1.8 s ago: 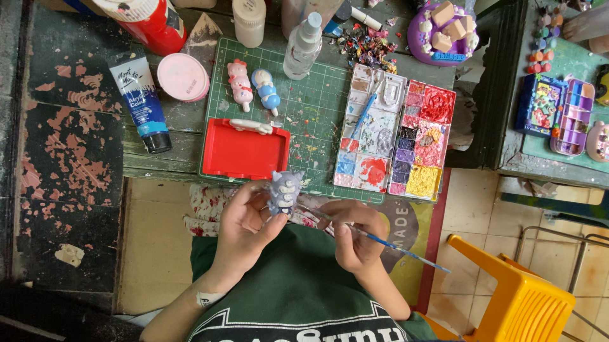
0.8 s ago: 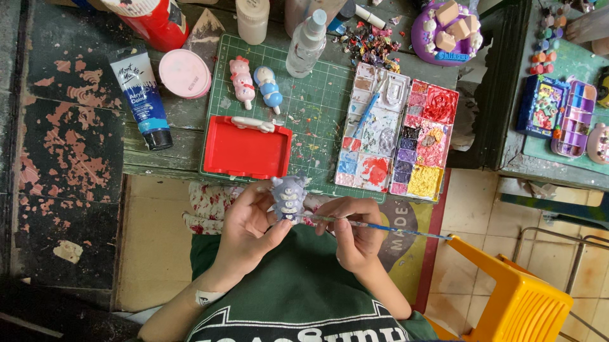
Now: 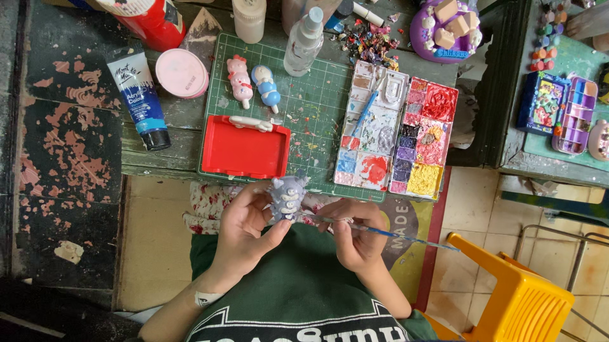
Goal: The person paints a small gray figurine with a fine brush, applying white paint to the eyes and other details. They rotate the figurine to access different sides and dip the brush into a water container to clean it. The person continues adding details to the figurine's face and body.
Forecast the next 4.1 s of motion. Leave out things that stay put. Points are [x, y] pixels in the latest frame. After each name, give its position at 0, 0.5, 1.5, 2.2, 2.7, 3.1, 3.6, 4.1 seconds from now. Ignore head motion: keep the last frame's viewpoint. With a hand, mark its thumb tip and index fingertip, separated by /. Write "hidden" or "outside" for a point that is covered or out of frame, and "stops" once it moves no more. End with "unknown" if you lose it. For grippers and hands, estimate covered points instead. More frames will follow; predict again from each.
small gray-purple figurine: [287, 198] [291, 198] [295, 196] [272, 188] [281, 184] [284, 187] [280, 189] [279, 190]
fine blue-handled paintbrush: [377, 231] [381, 232] [382, 235] [444, 179] [441, 178] [370, 220] [362, 223] [365, 220]
left hand: [286, 224]/[278, 185] [288, 224]/[283, 186] [289, 226]/[284, 187] [267, 213]/[265, 179] [273, 209]/[271, 178] [282, 213]/[269, 182] [282, 217]/[267, 186] [283, 217]/[267, 188]
right hand: [338, 219]/[339, 213] [339, 219]/[341, 215] [339, 219]/[341, 216] [409, 160]/[417, 160] [407, 157]/[412, 157] [340, 209]/[342, 208] [326, 214]/[328, 210] [326, 208]/[328, 208]

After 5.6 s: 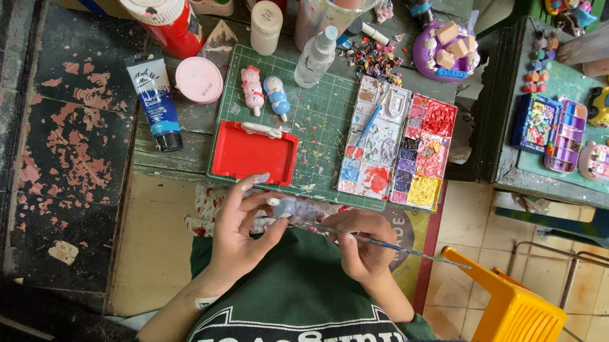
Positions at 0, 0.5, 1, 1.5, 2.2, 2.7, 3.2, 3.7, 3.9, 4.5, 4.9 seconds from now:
small gray-purple figurine: [289, 208] [295, 209] [298, 211] [297, 210] [320, 167] [314, 146] stops
fine blue-handled paintbrush: [379, 243] [383, 240] [381, 235] [387, 237] [414, 193] [392, 182] [378, 179] [374, 177] [376, 174] [373, 178] [379, 168]
left hand: [283, 224]/[263, 177] [290, 225]/[284, 181] [292, 228]/[285, 179] [291, 228]/[281, 179] [323, 175]/[327, 146] [330, 131]/[329, 101] [262, 133]/[259, 121] [267, 135]/[263, 126] stops
right hand: [343, 229]/[347, 224] [341, 225]/[347, 221] [341, 222]/[345, 219] [344, 221]/[349, 218] [383, 183]/[385, 181] [369, 174]/[374, 169] [345, 166]/[352, 158] [344, 164]/[349, 157] [347, 162]/[353, 156] [344, 166]/[348, 159] [348, 157]/[354, 153]

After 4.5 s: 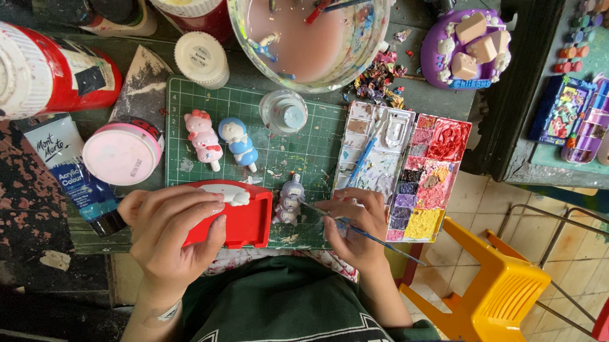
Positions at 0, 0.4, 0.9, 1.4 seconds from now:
fine blue-handled paintbrush: [362, 232] [369, 222] stops

